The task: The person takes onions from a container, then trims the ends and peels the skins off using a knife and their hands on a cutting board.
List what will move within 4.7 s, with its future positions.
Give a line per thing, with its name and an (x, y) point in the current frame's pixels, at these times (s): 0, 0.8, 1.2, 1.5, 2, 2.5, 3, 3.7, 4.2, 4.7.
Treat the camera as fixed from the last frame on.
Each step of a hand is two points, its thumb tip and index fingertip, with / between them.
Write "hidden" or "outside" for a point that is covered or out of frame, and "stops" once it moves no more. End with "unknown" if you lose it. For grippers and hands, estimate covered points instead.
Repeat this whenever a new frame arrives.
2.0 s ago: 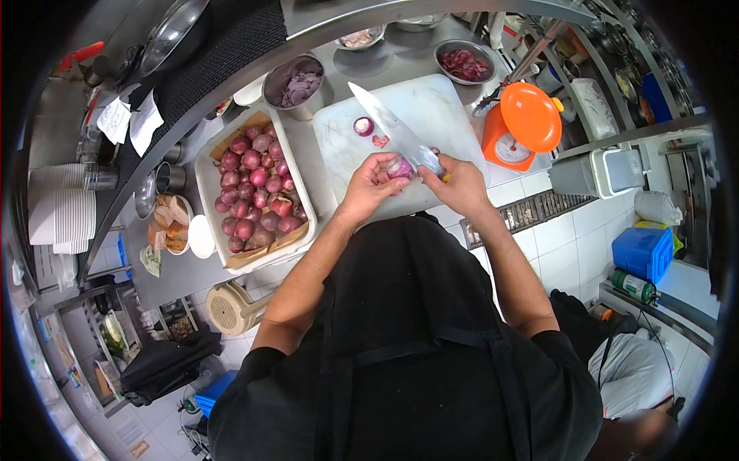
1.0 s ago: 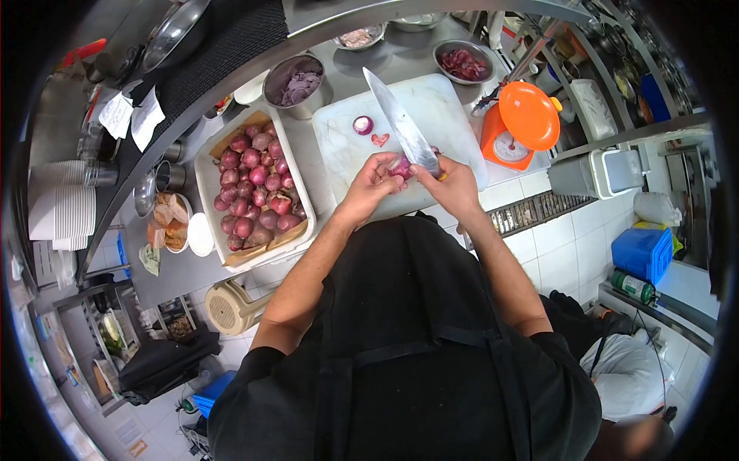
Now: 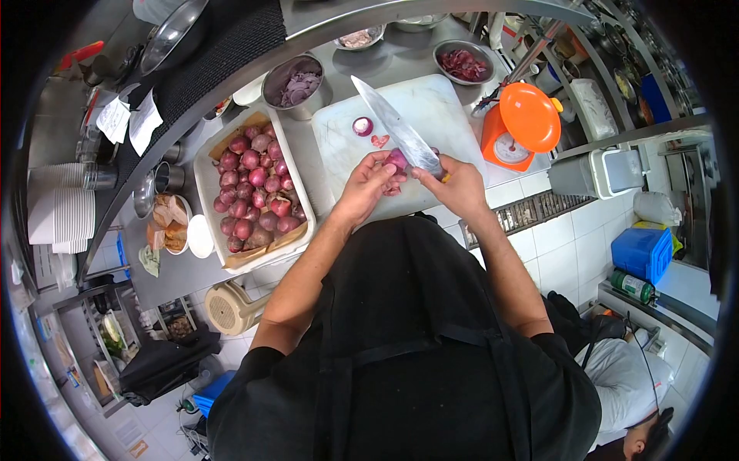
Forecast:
right hand: (414, 176)/(433, 162) (409, 176)/(425, 166) (409, 174)/(424, 166) (405, 178)/(419, 168) (408, 172)/(422, 165) (406, 173)/(425, 168) (408, 170)/(429, 166) (407, 169)/(424, 167) (410, 167)/(417, 182) (416, 159)/(421, 176)

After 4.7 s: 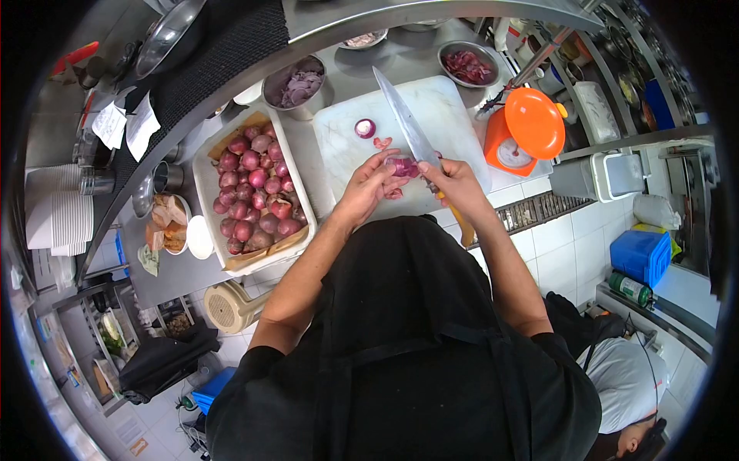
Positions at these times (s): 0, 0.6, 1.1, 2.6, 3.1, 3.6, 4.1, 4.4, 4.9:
left hand: (390, 166)/(398, 151) (387, 166)/(392, 146) (392, 169)/(392, 147) (397, 172)/(396, 156) (391, 167)/(390, 144) (397, 172)/(390, 143) (403, 183)/(401, 153) (406, 187)/(404, 160) (410, 191)/(405, 166)
right hand: (420, 165)/(424, 183) (413, 177)/(425, 177) (413, 179)/(426, 178) (410, 178)/(425, 177) (414, 176)/(425, 175) (413, 177)/(428, 173) (411, 179)/(428, 181) (413, 181)/(429, 183) (418, 174)/(440, 168)

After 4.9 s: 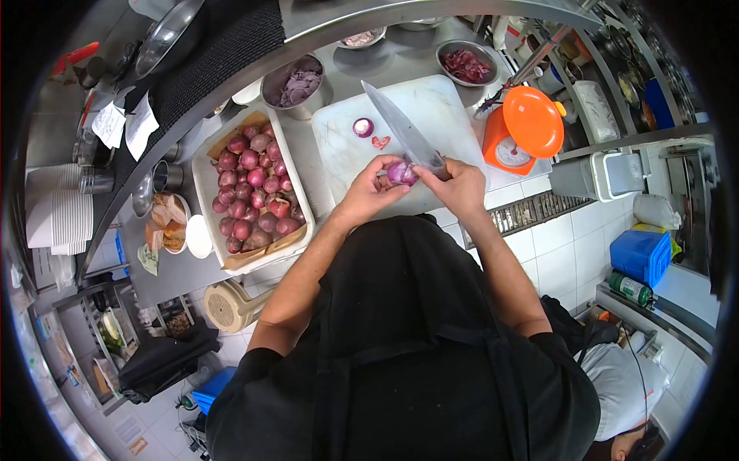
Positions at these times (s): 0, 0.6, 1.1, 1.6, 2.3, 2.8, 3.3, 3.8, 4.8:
chef's knife with yellow handle: (419, 149) (422, 148) (440, 142) (424, 153) (456, 152) (441, 173) (409, 181) (476, 72) (516, 56)
trimmed red onion: (400, 174) (397, 167) (392, 164) (347, 156) (342, 173) stops
bunch of red onion peels: hidden hidden (408, 165) (408, 165) (434, 152) (433, 157) (417, 148) (482, 34) (469, 61)
left hand: (408, 189)/(403, 164) (400, 177)/(397, 163) (393, 171)/(394, 162) (347, 170)/(339, 151) (408, 179)/(381, 141) (444, 169)/(426, 135) (421, 154)/(427, 146) (488, 34)/(493, 32) (497, 55)/(487, 53)
right hand: (416, 173)/(438, 167) (417, 174)/(439, 172) (432, 164)/(442, 174) (430, 169)/(441, 172) (460, 178)/(466, 163) (438, 198)/(446, 185) (394, 208)/(409, 193) (461, 88)/(476, 76) (512, 72)/(508, 65)

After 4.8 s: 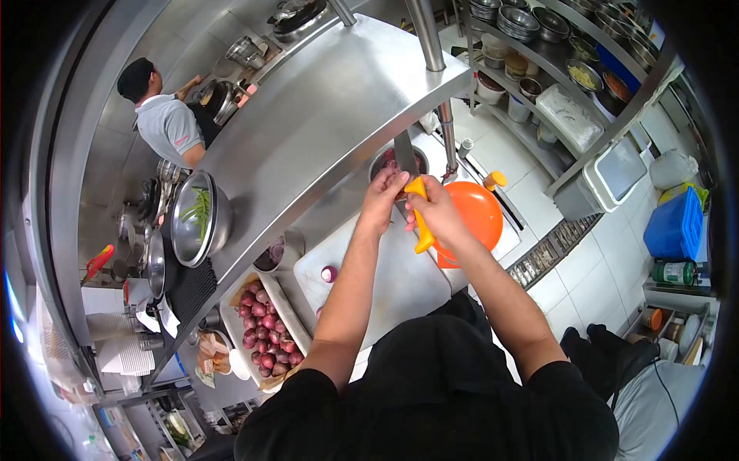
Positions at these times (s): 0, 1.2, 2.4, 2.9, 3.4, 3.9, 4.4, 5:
chef's knife with yellow handle: (410, 171) (425, 184) (397, 278) (394, 281) (394, 283) (398, 284) (389, 297) (384, 290)
whole unpeeled red onion: hidden hidden (230, 322) (231, 319) (232, 311) (370, 307) (362, 306) (347, 308)
left hand: (400, 172)/(398, 167) (398, 180)/(394, 165) (291, 316)/(283, 298) (244, 307)/(235, 301) (244, 300)/(245, 294) (381, 311)/(378, 291) (375, 300)/(369, 285) (267, 205)/(256, 199)
right hand: (408, 195)/(408, 184) (432, 210)/(431, 200) (406, 304)/(416, 295) (404, 306)/(413, 297) (402, 310)/(412, 304) (404, 308)/(415, 304) (392, 319)/(404, 312) (387, 311)/(400, 305)

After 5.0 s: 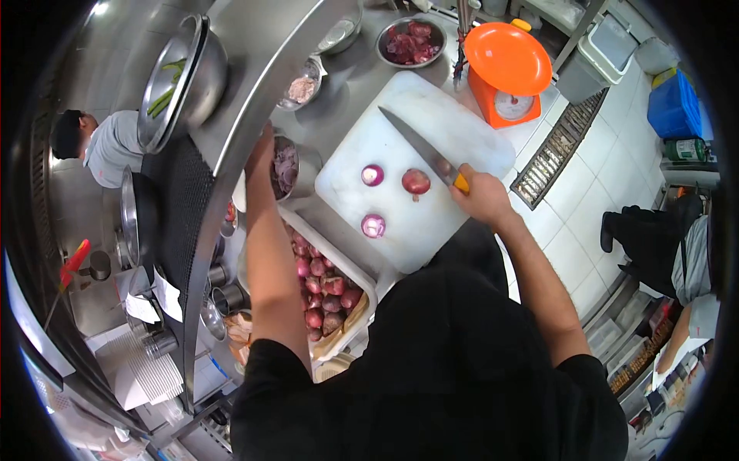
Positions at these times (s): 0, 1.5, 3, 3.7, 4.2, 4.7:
chef's knife with yellow handle: (441, 166) (431, 142) hidden hidden hidden hidden
right hand: (454, 190)/(465, 179) (463, 165)/(466, 147) outside stops

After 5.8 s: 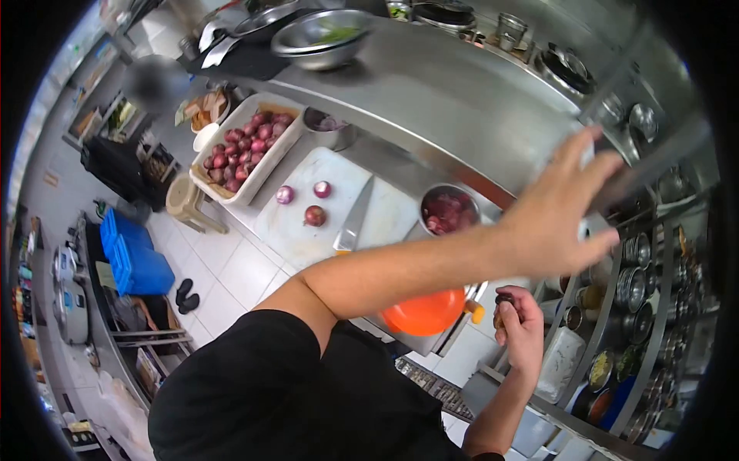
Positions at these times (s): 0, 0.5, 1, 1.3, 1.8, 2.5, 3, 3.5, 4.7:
light green cloth: hidden (183, 112) (183, 112) (183, 112) (183, 112) (183, 112) (182, 112) (154, 137) (156, 131)
small dark food pieces: (505, 302) (366, 137) hidden hidden hidden hidden hidden hidden hidden
left hand: (601, 236)/(609, 168) (229, 188)/(229, 157) (176, 197)/(172, 191) (176, 170)/(171, 165) (178, 167)/(173, 164) (181, 129)/(179, 125) (185, 116)/(182, 115) (157, 146)/(165, 143) (209, 145)/(212, 135)
right hand: (503, 301)/(499, 292) (361, 127)/(363, 129) (399, 108)/(407, 107) (404, 115)/(412, 112) (305, 182)/(317, 171) (258, 177)/(269, 156) (198, 137)/(205, 122) (164, 144)/(167, 139) (332, 260)/(353, 255)

